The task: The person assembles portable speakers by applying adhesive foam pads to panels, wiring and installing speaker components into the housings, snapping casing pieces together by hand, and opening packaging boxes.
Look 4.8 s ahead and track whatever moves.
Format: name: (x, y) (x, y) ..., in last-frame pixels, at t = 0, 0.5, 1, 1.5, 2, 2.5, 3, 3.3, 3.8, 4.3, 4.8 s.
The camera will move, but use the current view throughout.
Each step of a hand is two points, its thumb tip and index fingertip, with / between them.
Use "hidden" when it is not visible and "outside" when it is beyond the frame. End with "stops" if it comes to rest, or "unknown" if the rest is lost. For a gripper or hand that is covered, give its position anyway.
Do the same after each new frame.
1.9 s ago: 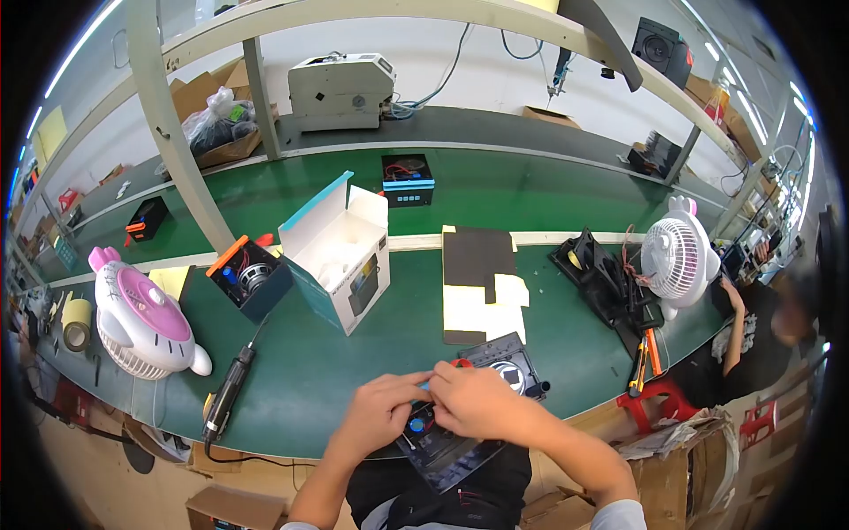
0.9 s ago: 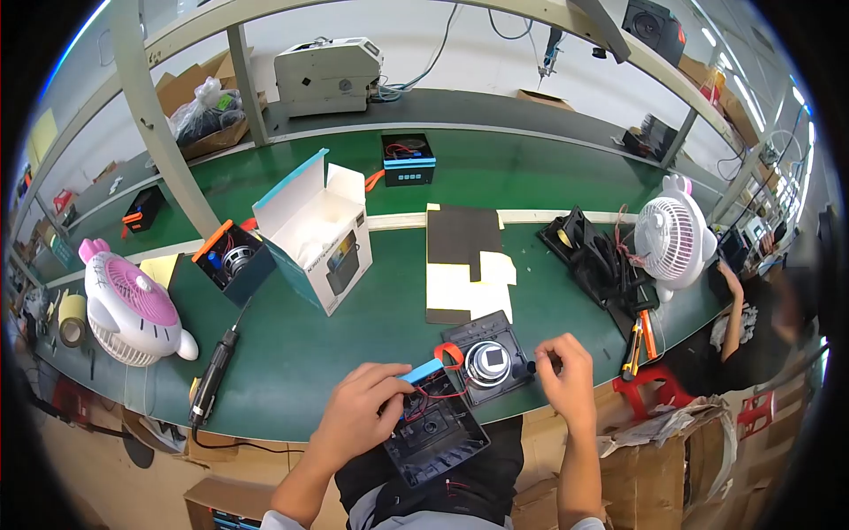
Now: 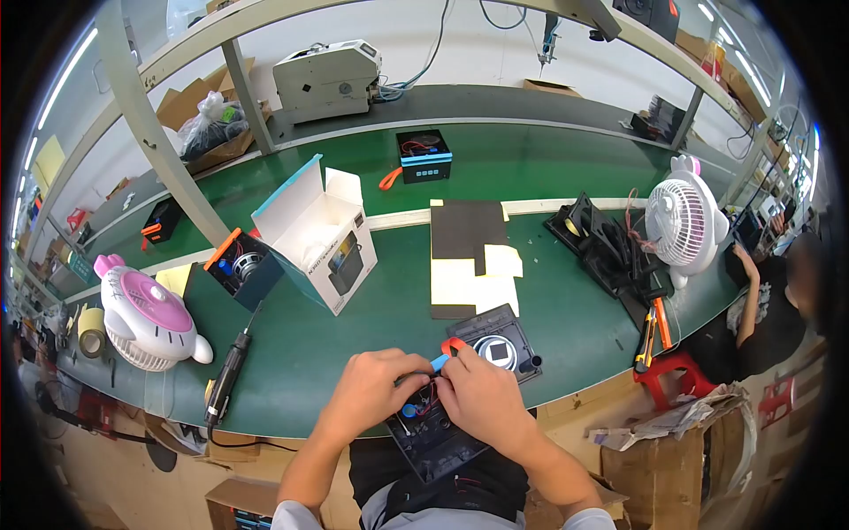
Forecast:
left hand: (421, 381)/(428, 371) (434, 377)/(435, 373) (403, 381)/(439, 379) (433, 372)/(443, 364) (449, 371)/(445, 367) (446, 370)/(441, 362) (446, 377)/(445, 367) (442, 374)/(436, 368) stops
right hand: (439, 383)/(450, 376) (446, 384)/(456, 374) (453, 377)/(462, 372) (452, 375)/(460, 372) (457, 370)/(460, 368) (452, 373)/(459, 370) (461, 381)/(467, 374) (472, 373)/(464, 354) (469, 367)/(463, 338) (447, 369)/(450, 359) (447, 371)/(441, 365)

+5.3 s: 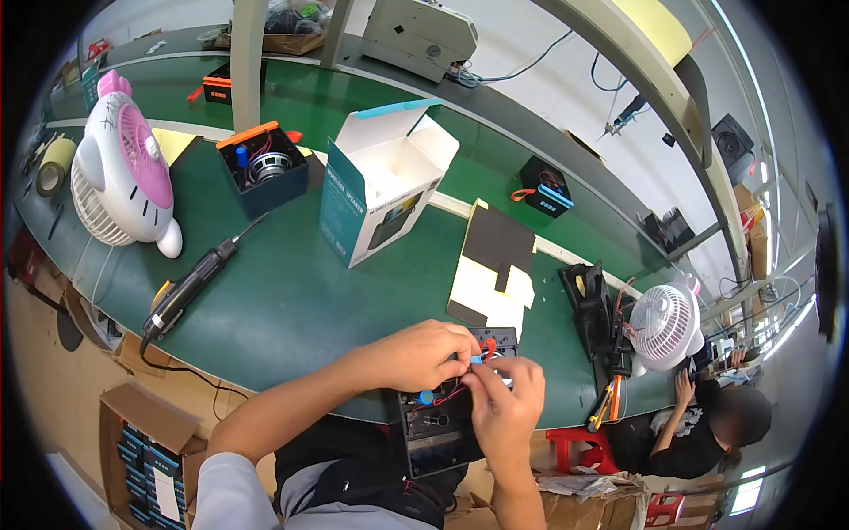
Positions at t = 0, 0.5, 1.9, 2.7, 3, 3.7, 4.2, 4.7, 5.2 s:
black speaker housing with blue trim: (439, 417) (442, 420) (441, 422) (446, 420) (379, 400) (289, 355) stops
black front panel with fitted speaker driver: (496, 347) (496, 347) (496, 347) (495, 371) (447, 378) (360, 344) stops
black speaker housing with blue trim: (545, 187) (545, 187) (545, 187) (545, 187) (545, 187) (545, 187) (584, 215) (593, 183) (508, 382)
left hand: (462, 370)/(455, 367) (464, 386)/(464, 367) (464, 376)/(449, 358) (465, 389)/(445, 367) (401, 362)/(393, 338) (547, 260)/(551, 239) (580, 226)/(586, 208) (588, 187)/(596, 174) (504, 346)/(524, 334)
right hand: (468, 377)/(480, 366) (475, 389)/(481, 385) (470, 389)/(476, 380) (522, 402)/(534, 387) (474, 418)/(488, 402) (462, 313)/(463, 308) (485, 302)/(487, 291) (473, 294)/(473, 291) (588, 355)/(556, 330)

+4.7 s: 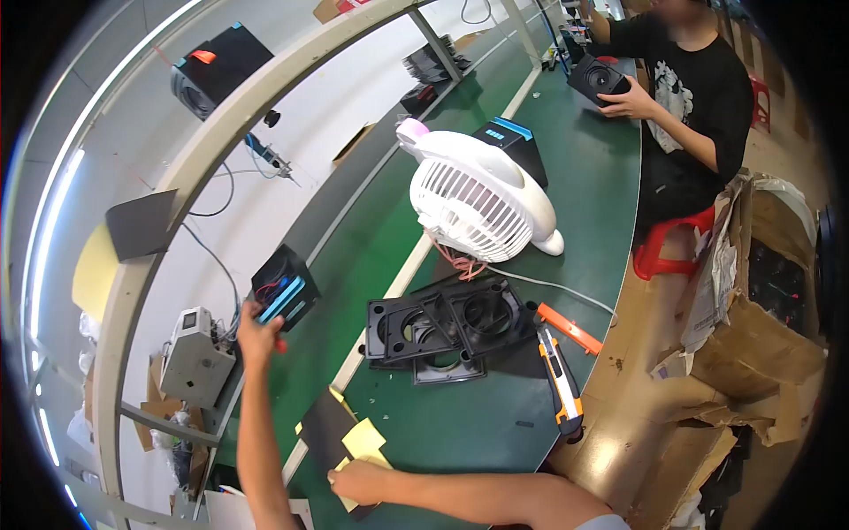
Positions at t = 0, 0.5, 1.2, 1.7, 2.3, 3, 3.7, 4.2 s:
black speaker housing with blue trim: (284, 290) outside outside outside outside outside outside outside
round speaker driver: hidden outside outside outside outside outside outside (435, 528)
black plastic front panel: hidden hidden hidden hidden (499, 306) (446, 527) (441, 518) (441, 518)
left hand: (277, 320)/(261, 310) outside outside outside outside outside outside outside
right hand: (353, 490)/(350, 489) (366, 513)/(363, 490) (435, 508)/(447, 492) (471, 340)/(459, 308) (519, 311)/(524, 297) (484, 521)/(465, 519) outside outside/(417, 514)

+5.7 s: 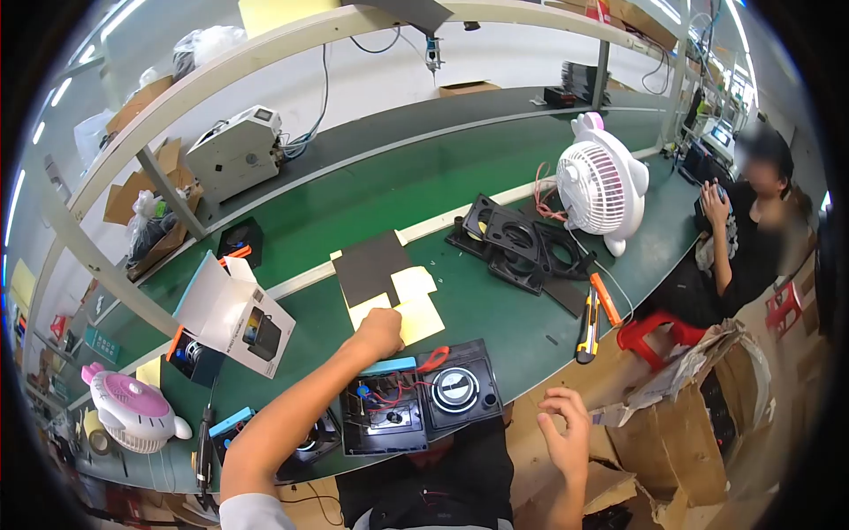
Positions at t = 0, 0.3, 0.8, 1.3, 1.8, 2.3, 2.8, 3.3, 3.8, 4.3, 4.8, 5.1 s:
black speaker housing with blue trim: (383, 408) (383, 408) (383, 408) (383, 408) (383, 408) (388, 408) (407, 415) (403, 416) (391, 416) (396, 418) (413, 417) (417, 414)
round speaker driver: (454, 388) (454, 388) (454, 388) (462, 369) (469, 389) (481, 400) (484, 391) (474, 372) stops
black plastic front panel: (459, 384) (459, 384) (459, 384) (471, 365) (490, 382) (498, 390) (501, 381) (474, 366) stops
left hand: (397, 347)/(391, 333) (396, 322)/(390, 316) (456, 381)/(463, 351) (453, 388)/(461, 351) (457, 417)/(474, 369) (407, 388)/(402, 358) (406, 377)/(408, 350) (399, 374)/(397, 369) (398, 371)/(394, 369) (402, 375)/(396, 371) (417, 377)/(429, 357) (418, 374)/(424, 350)
right hand: (538, 417)/(543, 405) (527, 416)/(529, 405) (513, 426)/(515, 418) (521, 389)/(516, 382) (533, 343)/(477, 326) (534, 355)/(485, 343) (519, 343)/(486, 323) (508, 318)/(509, 308) (410, 376)/(412, 373) (410, 380)/(416, 376) (514, 319)/(518, 339) (488, 321)/(476, 343)

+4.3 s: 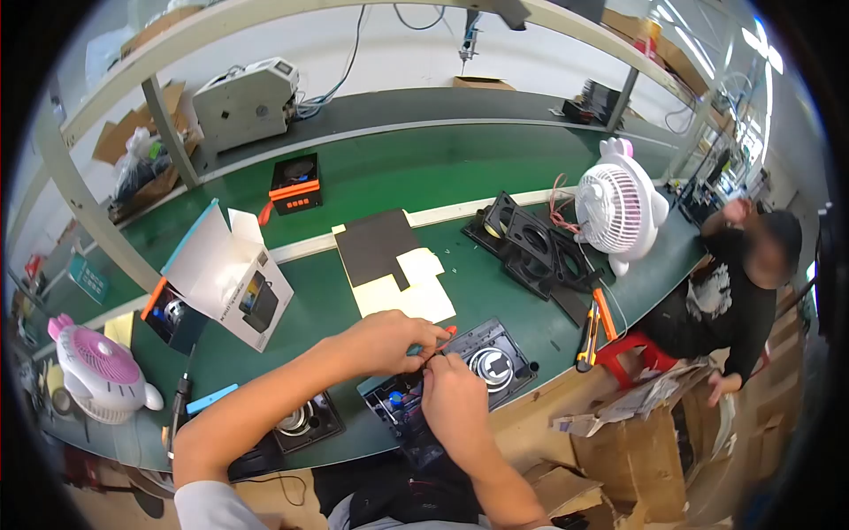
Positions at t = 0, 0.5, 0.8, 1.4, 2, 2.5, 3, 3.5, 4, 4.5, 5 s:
black speaker housing with blue trim: (411, 411) (425, 410) (429, 406) (428, 413) (424, 403) (420, 411) (426, 409) (402, 399) (419, 396) (433, 400) (502, 388)
round speaker driver: (491, 368) (491, 368) (485, 373) (495, 386) (475, 400) (451, 417) hidden hidden hidden (440, 406) hidden
black plastic front panel: (494, 363) (494, 363) (490, 362) (503, 371) (449, 424) (430, 404) (438, 385) (408, 401) (423, 392) (439, 407) (503, 433)
left hand: (418, 365)/(413, 360) (432, 368)/(443, 348) (433, 365)/(438, 340) (430, 370)/(427, 351) (433, 365)/(422, 344) (423, 364)/(418, 340) (426, 370)/(422, 345) (390, 342)/(377, 355) (406, 358)/(397, 347) (428, 346)/(408, 355) (502, 385)/(447, 308)
right hand: (426, 371)/(432, 367) (527, 321)/(525, 341) (507, 320)/(485, 339) (555, 348)/(508, 344) (453, 479)/(451, 390) (428, 448)/(444, 370) (424, 415)/(447, 345) (398, 435)/(415, 369) (387, 427)/(405, 373) (442, 387)/(450, 349) (512, 407)/(534, 340)

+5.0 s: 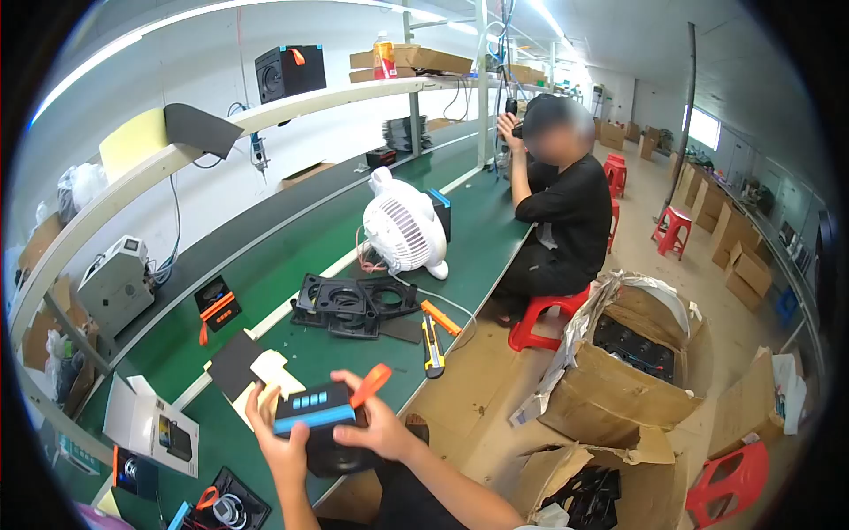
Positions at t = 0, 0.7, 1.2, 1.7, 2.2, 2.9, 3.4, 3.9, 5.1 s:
black speaker housing with blue trim: (322, 424) (298, 460) (292, 466) (271, 466) (186, 326) (200, 323) stops
black plastic front panel: (338, 457) hidden hidden hidden (184, 322) stops
black speaker housing with orange trim: (218, 303) (218, 303) (218, 303) (218, 303) (218, 303) (242, 277) (245, 334) (264, 434) (290, 460)
left hand: (307, 420)/(254, 384) (279, 496)/(264, 428) (288, 503)/(275, 445) (230, 479)/(245, 442) (332, 473)/(318, 457) (342, 490)/(340, 481) unknown
right hand: (334, 435)/(335, 378) (306, 500)/(327, 421) (301, 505)/(318, 422) (299, 498)/(310, 415) (196, 291)/(197, 310) (228, 286)/(232, 281) unknown

